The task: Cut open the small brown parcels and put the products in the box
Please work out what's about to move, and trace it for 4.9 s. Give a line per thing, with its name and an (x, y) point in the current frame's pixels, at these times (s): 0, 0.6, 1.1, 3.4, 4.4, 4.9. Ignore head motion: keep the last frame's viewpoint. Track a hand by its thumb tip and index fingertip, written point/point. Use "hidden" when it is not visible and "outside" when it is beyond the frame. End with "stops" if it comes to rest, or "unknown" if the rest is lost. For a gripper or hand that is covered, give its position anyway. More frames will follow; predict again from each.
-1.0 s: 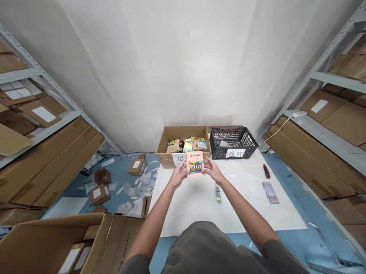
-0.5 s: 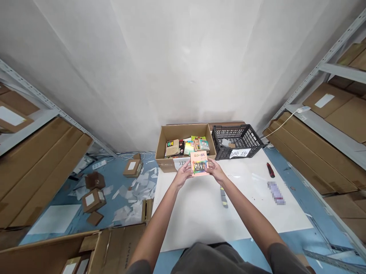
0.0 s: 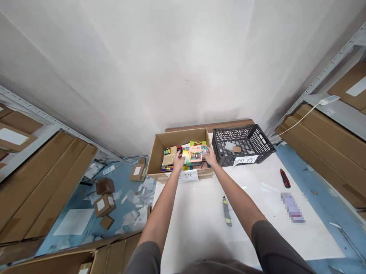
opened brown cardboard parcel: (150, 212) (150, 212) (150, 212) (141, 223) (177, 203) (193, 213)
white packing sheet: hidden hidden hidden (205, 218) (231, 218) (228, 223)
left hand: (187, 156)/(182, 149) (177, 217)/(176, 211) (192, 248)/(195, 239) (134, 237)/(135, 227) (188, 230)/(189, 216) (186, 232)/(186, 214)
right hand: (202, 154)/(205, 147) (207, 190)/(209, 182) (220, 245)/(223, 233) (204, 224)/(203, 221) (221, 231)/(220, 219) (220, 241)/(217, 227)

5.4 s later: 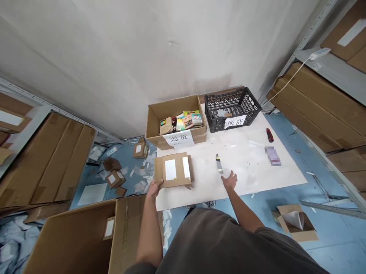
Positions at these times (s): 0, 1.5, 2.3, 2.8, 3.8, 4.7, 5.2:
opened brown cardboard parcel: (174, 170) (171, 179) (169, 180) (170, 177) (343, 207) outside hidden
white packing sheet: (226, 173) (176, 173) (173, 178) (174, 177) (329, 206) hidden hidden
left hand: (164, 180)/(164, 178) (172, 184)/(164, 174) (169, 194)/(170, 189) (170, 193)/(171, 192) (314, 218)/(315, 218) (302, 202)/(309, 195) (189, 236)/(183, 222)
right hand: (223, 176)/(231, 171) (169, 188)/(168, 185) (179, 188)/(179, 174) (183, 195)/(182, 189) (330, 234)/(325, 229) (322, 209)/(324, 198) (205, 218)/(198, 206)

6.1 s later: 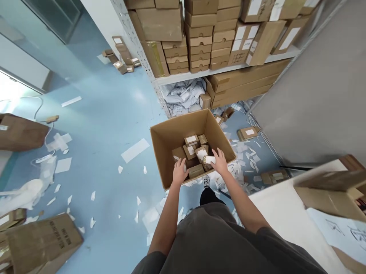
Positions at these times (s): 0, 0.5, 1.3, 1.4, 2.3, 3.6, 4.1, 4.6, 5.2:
small taped brown parcel with white label: (191, 140) (191, 140) (191, 141) (191, 143) (198, 120) (307, 261) (320, 271) (328, 271) (324, 268)
left hand: (187, 170)/(185, 159) (187, 149)/(185, 140) (190, 147)/(187, 138) (191, 148)/(188, 140) (191, 127)/(196, 112) (284, 271)/(300, 259) (303, 273)/(314, 263) outside/(325, 264) (322, 264)/(319, 245)
right hand: (212, 162)/(212, 150) (200, 141)/(199, 134) (195, 145)/(192, 137) (195, 147)/(192, 139) (209, 129)/(203, 112) outside/(302, 269) outside outside outside/(338, 269)

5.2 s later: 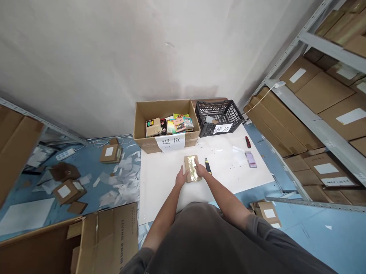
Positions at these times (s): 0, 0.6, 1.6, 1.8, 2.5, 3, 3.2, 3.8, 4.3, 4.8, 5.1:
small taped brown parcel with white label: (192, 168) (193, 166) (193, 172) (194, 172) (196, 171) (195, 171) (196, 170) (196, 171) (197, 170) (196, 169) (194, 175)
black and yellow utility knife: (208, 166) (208, 166) (208, 166) (208, 166) (209, 161) (196, 165) (195, 167) (201, 178) (215, 171) (208, 163) (209, 166)
left hand: (189, 170)/(183, 163) (188, 169)/(183, 160) (190, 173)/(184, 169) (191, 178)/(184, 165) (194, 183)/(190, 163) (195, 183)/(191, 163) (194, 183)/(191, 163) (196, 182)/(190, 164) (199, 182)/(191, 165) (202, 180)/(203, 173) (202, 184)/(200, 175)
right hand: (195, 166)/(194, 158) (198, 165)/(197, 157) (195, 172)/(195, 164) (203, 170)/(202, 162) (209, 167)/(210, 159) (196, 178)/(195, 163) (192, 180)/(195, 164) (199, 188)/(200, 177) (214, 177)/(215, 169) (204, 171)/(209, 161) (210, 167)/(210, 168)

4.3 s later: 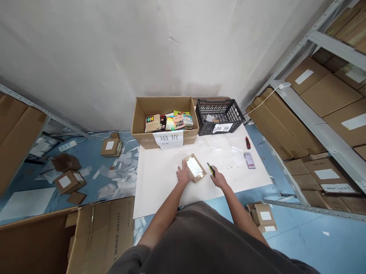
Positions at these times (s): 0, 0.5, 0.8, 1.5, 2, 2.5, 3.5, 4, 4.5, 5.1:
small taped brown parcel with white label: (194, 167) (193, 167) (191, 173) (191, 173) (190, 173) (191, 173) (192, 174) (191, 174) (192, 175) (194, 170)
black and yellow utility knife: (212, 170) (208, 162) (210, 165) (211, 171) (212, 173) (214, 175) (214, 178) (209, 176) (208, 174) (210, 171)
left hand: (195, 179)/(188, 162) (198, 178)/(200, 171) (198, 182)/(197, 173) (198, 182)/(197, 173) (197, 183)/(197, 173) (197, 183)/(197, 173) (198, 174)/(193, 164) (197, 175)/(195, 166) (196, 171)/(190, 167) (195, 181)/(199, 174)
right hand: (210, 176)/(212, 168) (201, 169)/(207, 160) (208, 166)/(207, 167) (208, 170)/(212, 173) (208, 171)/(212, 176) (209, 172)/(213, 178) (212, 179)/(212, 179) (210, 177)/(212, 176) (202, 173)/(205, 172) (203, 173)/(207, 171)

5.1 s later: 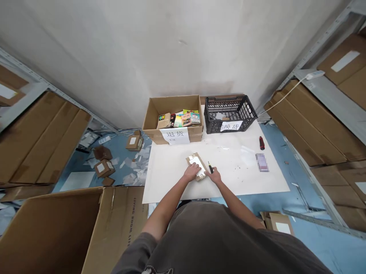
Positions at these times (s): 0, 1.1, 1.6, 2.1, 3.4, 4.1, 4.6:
small taped brown parcel with white label: (197, 167) (194, 173) (194, 173) (194, 172) (199, 173) (194, 175) (191, 163)
black and yellow utility knife: (211, 169) (211, 172) (211, 177) (211, 178) (212, 172) (207, 173) (200, 171)
left hand: (197, 178)/(202, 171) (201, 183)/(199, 172) (202, 182)/(199, 172) (199, 172)/(196, 163) (199, 178)/(190, 168) (190, 179)/(189, 173) (185, 170)/(183, 167)
right hand: (206, 171)/(211, 169) (209, 173)/(213, 174) (210, 177)/(214, 180) (211, 177)/(211, 178) (207, 166)/(207, 168) (202, 169)/(201, 169) (197, 168)/(195, 167)

